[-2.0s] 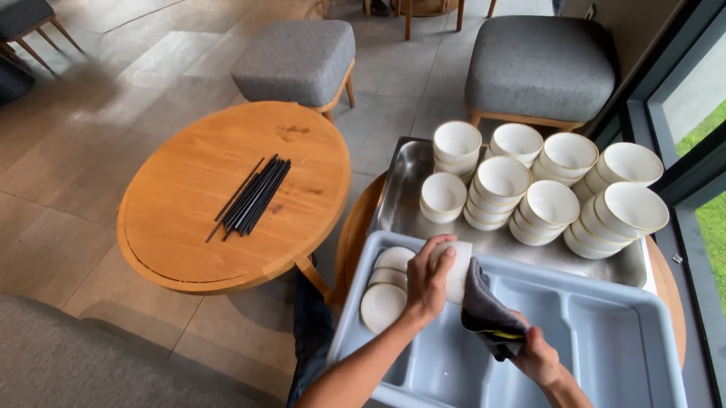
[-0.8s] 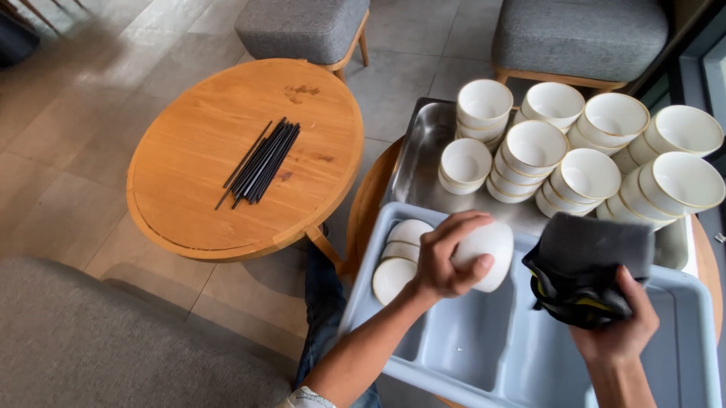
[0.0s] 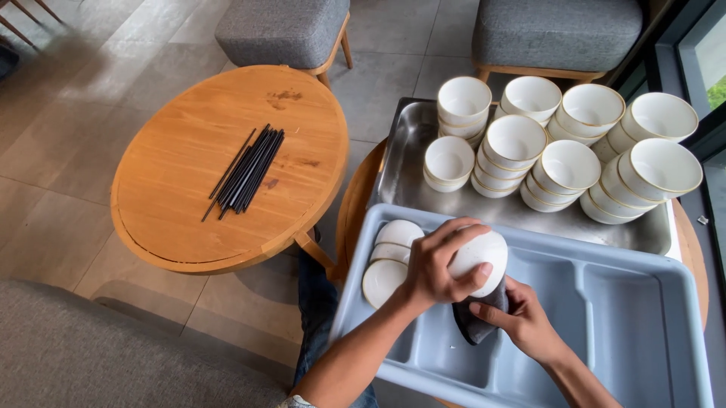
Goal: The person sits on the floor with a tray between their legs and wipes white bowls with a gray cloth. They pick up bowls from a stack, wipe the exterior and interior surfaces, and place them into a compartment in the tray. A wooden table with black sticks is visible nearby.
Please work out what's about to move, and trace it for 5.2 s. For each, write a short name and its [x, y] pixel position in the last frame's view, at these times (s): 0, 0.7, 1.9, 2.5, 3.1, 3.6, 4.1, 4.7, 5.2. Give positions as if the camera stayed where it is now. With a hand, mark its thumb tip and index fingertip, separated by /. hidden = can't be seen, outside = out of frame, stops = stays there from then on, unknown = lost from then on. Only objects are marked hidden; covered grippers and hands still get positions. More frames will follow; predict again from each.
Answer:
white gold-rimmed bowl: [478, 261] [475, 258] [467, 250] [473, 254] [472, 256] [476, 257] [482, 269] [464, 246] [473, 252]
gray cloth: [481, 313] [487, 310] [539, 266] [515, 262] [504, 265] [507, 260] [489, 305] [529, 289] [528, 256]
left hand: [486, 263]/[484, 228] [477, 247]/[481, 225] [465, 233]/[472, 215] [475, 240]/[479, 219] [474, 243]/[477, 220] [479, 250]/[478, 222] [500, 265]/[492, 239] [461, 235]/[474, 213] [479, 240]/[483, 217]
right hand: [473, 307]/[475, 300] [470, 302]/[469, 299] [556, 256]/[561, 225] [521, 274]/[509, 252] [496, 289]/[477, 280] [457, 316]/[471, 290] [489, 307]/[486, 313] [552, 321]/[552, 314] [547, 267]/[543, 281]

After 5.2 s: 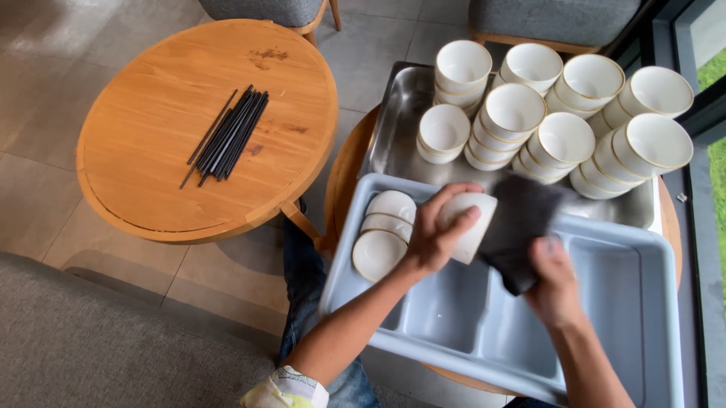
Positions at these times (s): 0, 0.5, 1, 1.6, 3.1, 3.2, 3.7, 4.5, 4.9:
gray cloth: [520, 230] [498, 243] [497, 248] [498, 260] [509, 238] [520, 231] [495, 247] [484, 248] [516, 238]
left hand: [475, 213]/[479, 190] [494, 224]/[482, 198] [490, 222]/[479, 195] [491, 224]/[480, 198] [465, 198]/[471, 194] [459, 193]/[469, 189] [478, 206]/[479, 194] [468, 205]/[472, 203] [469, 207]/[468, 197]
right hand: [537, 241]/[532, 255] [513, 240]/[485, 213] [501, 259]/[477, 242] [496, 260]/[478, 257] [531, 231]/[522, 256] [554, 230]/[540, 256] [480, 255]/[488, 276] [479, 249]/[482, 270] [553, 226]/[531, 246]

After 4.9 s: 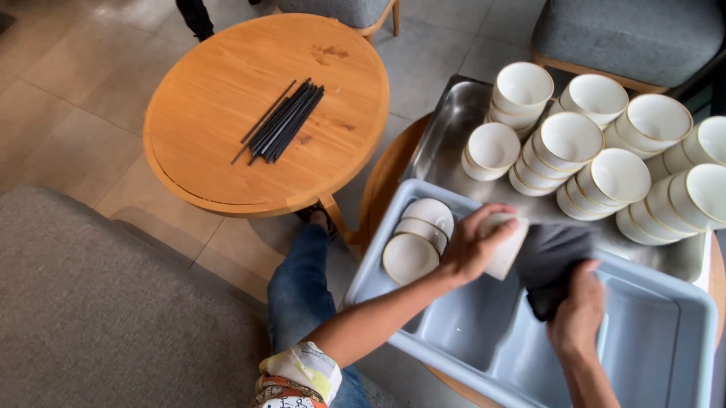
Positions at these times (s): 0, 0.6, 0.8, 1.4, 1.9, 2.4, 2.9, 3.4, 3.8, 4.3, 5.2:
white gold-rimmed bowl: [503, 244] [485, 216] [500, 231] [507, 252] [500, 233] [507, 246] [510, 245] [507, 240] [520, 261] [516, 249] [512, 251]
gray cloth: [554, 265] [573, 280] [588, 263] [514, 296] [583, 252] [520, 295] [524, 288] [527, 281] [517, 302] [544, 275] [526, 284]
left hand: [513, 225]/[513, 216] [492, 202]/[496, 186] [513, 234]/[509, 201] [525, 240]/[526, 235] [509, 217]/[511, 205] [523, 240]/[520, 218] [528, 238]/[523, 217] [521, 228]/[518, 212] [539, 263]/[537, 233] [533, 252]/[533, 218] [530, 244]/[530, 220]
right hand: [595, 260]/[569, 276] [634, 254]/[606, 235] [638, 257]/[603, 243] [484, 296]/[522, 312] [609, 257]/[606, 275] [537, 271]/[529, 300] [543, 264]/[519, 285] [558, 261]/[522, 255] [519, 284]/[527, 306] [567, 250]/[537, 251] [520, 277]/[516, 275]

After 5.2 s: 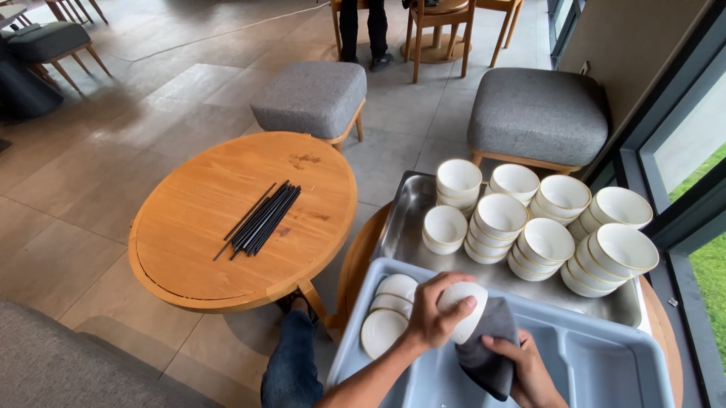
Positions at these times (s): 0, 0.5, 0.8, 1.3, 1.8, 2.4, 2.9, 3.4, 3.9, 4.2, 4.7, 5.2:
white gold-rimmed bowl: [462, 311] [465, 310] [446, 295] [472, 318] [463, 313] [460, 314] [421, 273] [432, 278] [465, 310] [429, 279] [473, 319] [474, 314]
gray cloth: [490, 346] [487, 350] [485, 333] [483, 358] [476, 360] [461, 364] [544, 301] [501, 318] [474, 355] [523, 310] [492, 366] [512, 353]
left hand: [472, 301]/[473, 282] [476, 305]/[472, 282] [452, 274]/[450, 264] [490, 319]/[483, 291] [475, 302]/[474, 285] [474, 307]/[473, 287] [423, 268]/[420, 244] [431, 278]/[435, 246] [472, 299]/[476, 289] [427, 264]/[430, 253] [479, 316]/[480, 289] [482, 313]/[480, 284]
right hand: [483, 339]/[480, 338] [503, 320]/[476, 321] [500, 311]/[488, 339] [502, 311]/[475, 329] [458, 365]/[463, 388] [461, 351]/[457, 368] [562, 308]/[550, 288] [542, 313]/[513, 294] [470, 353]/[484, 379] [555, 315]/[563, 355] [510, 358]/[519, 376] [526, 310]/[503, 308]

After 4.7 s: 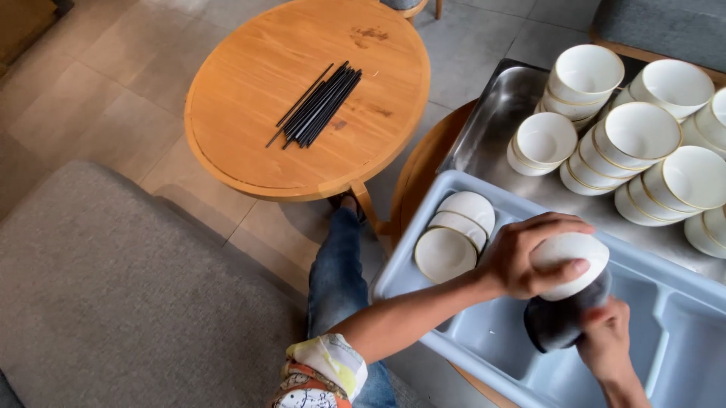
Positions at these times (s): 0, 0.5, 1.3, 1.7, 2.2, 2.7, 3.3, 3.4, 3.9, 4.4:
white gold-rimmed bowl: [568, 264] [569, 257] [575, 271] [564, 264] [601, 264] [546, 207] [577, 251] [578, 254] [593, 252] [588, 257]
gray cloth: [565, 312] [590, 301] [563, 318] [576, 308] [617, 324] [672, 271] [597, 290] [601, 295] [623, 295] [590, 282]
left hand: [580, 264]/[588, 231] [582, 260]/[587, 224] [582, 254]/[591, 240] [583, 243]/[581, 211] [594, 317]/[578, 195] [525, 213]/[542, 168] [586, 278]/[576, 214] [586, 267]/[583, 219] [570, 240]/[570, 218] [567, 244]/[594, 236]
right hand: [596, 311]/[594, 327] [629, 261]/[593, 251] [535, 301]/[572, 327] [546, 289]/[561, 315] [661, 253]/[614, 276] outside/[670, 283] [583, 276]/[636, 227] [584, 279]/[632, 232] [615, 278]/[652, 239] [587, 301]/[579, 251]

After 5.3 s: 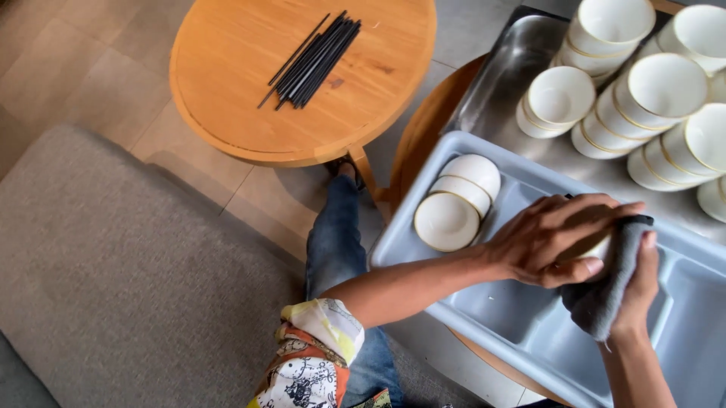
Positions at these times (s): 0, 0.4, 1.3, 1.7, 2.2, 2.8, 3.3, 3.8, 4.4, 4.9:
white gold-rimmed bowl: [590, 247] [597, 232] [578, 254] [577, 247] [576, 239] [597, 248] [612, 238] [599, 244] [585, 249] [595, 249]
gray cloth: [610, 280] [585, 267] [609, 259] [587, 230] [594, 269] [614, 280] [639, 252] [625, 257] [618, 251] [628, 255]
left hand: [597, 264]/[632, 209] [578, 227]/[615, 210] [588, 231]/[611, 177] [569, 193]/[591, 200] [584, 246]/[612, 194] [599, 252]/[629, 217] [595, 246]/[609, 252] [589, 234]/[584, 251] [596, 242]/[618, 230] [595, 238]/[579, 253]
right hand: [651, 234]/[601, 209] [584, 258]/[640, 217] [640, 237]/[668, 227] [541, 260]/[591, 212] [624, 234]/[589, 213] [639, 238]/[598, 209] [616, 237]/[637, 217] [604, 243]/[620, 203] [585, 263]/[624, 206] [604, 264]/[636, 208]

